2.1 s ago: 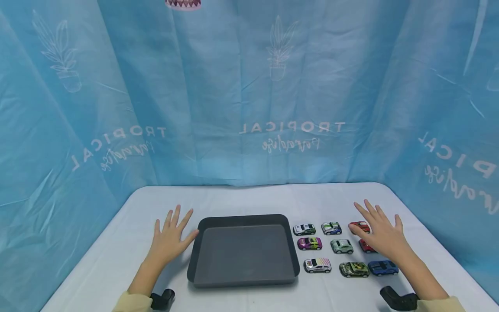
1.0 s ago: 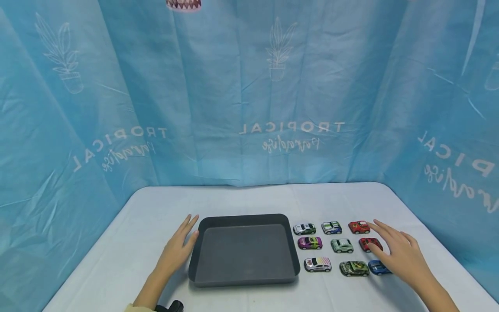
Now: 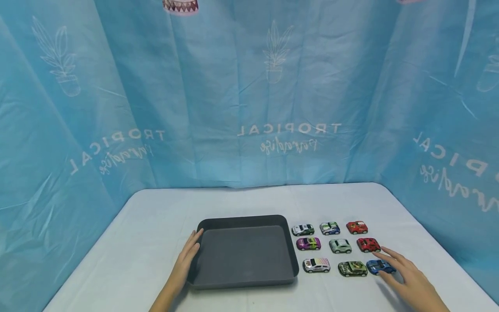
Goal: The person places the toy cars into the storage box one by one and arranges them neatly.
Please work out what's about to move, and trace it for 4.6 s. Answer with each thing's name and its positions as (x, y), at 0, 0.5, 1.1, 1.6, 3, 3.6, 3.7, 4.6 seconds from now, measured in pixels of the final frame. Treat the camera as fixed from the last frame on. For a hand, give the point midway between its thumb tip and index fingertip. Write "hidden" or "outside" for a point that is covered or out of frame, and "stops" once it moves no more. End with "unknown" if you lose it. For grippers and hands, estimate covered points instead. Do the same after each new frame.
blue toy car: (381, 267) (381, 267) (380, 265) (383, 263) (353, 254) (321, 241) (314, 240) (273, 249)
right hand: (376, 262) (378, 267) (381, 267) (383, 262) (354, 255) (322, 243) (316, 243) (275, 251)

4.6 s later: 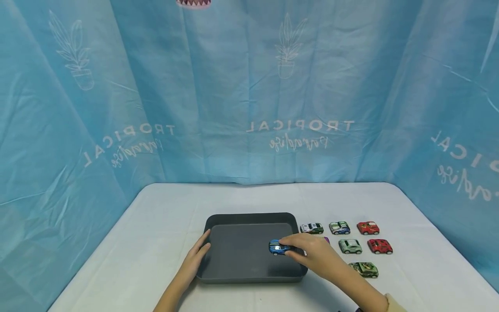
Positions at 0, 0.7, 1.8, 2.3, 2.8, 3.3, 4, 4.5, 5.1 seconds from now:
blue toy car: (282, 247) (252, 254) (232, 266) stops
right hand: (284, 250) (253, 257) (231, 268) (231, 272) (231, 271) (243, 258) (276, 242) (303, 238) (343, 235)

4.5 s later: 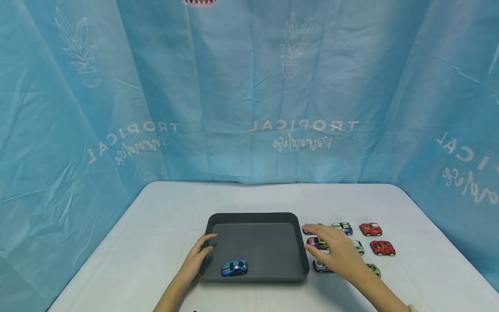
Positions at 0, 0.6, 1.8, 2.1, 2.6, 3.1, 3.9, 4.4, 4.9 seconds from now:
red and black toy car: (382, 248) (382, 248) (382, 248) (382, 248) (382, 248) (384, 248) (378, 240) (371, 237) (360, 236)
right hand: (305, 238) (346, 236) (381, 237) (380, 243) (379, 249) (382, 248) (376, 241) (368, 239) (358, 238)

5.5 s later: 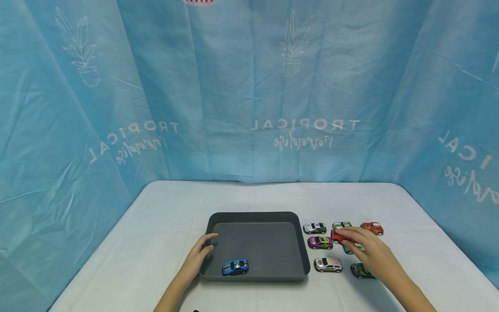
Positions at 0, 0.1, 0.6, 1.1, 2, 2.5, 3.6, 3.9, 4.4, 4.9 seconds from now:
red and black toy car: (342, 236) (338, 236) (319, 235) (294, 236) (250, 250) (237, 244) (235, 252) stops
right hand: (342, 238) (338, 238) (319, 237) (291, 239) (246, 253) (233, 244) (229, 254) (232, 249) (245, 235) (266, 228)

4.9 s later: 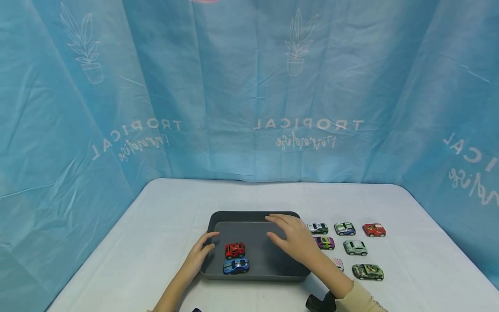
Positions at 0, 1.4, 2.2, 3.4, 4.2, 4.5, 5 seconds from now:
orange-red toy car with white markings: (374, 230) hidden (373, 229) (371, 227) (343, 223) (324, 226) (289, 239)
right hand: (268, 227) (352, 214) (370, 227) (371, 229) (342, 224) (323, 227) (286, 239)

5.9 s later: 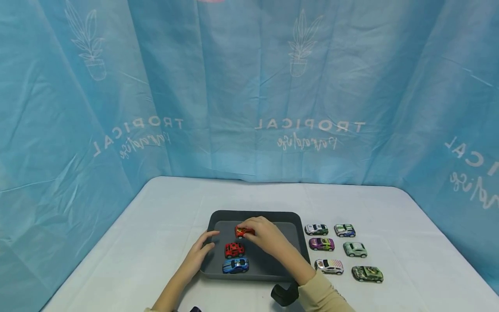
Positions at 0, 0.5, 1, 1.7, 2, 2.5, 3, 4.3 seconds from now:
orange-red toy car with white markings: (245, 231) (236, 234) stops
right hand: (242, 232) (232, 234) (231, 238) (239, 235) (252, 233) (272, 234) (296, 241) (349, 271)

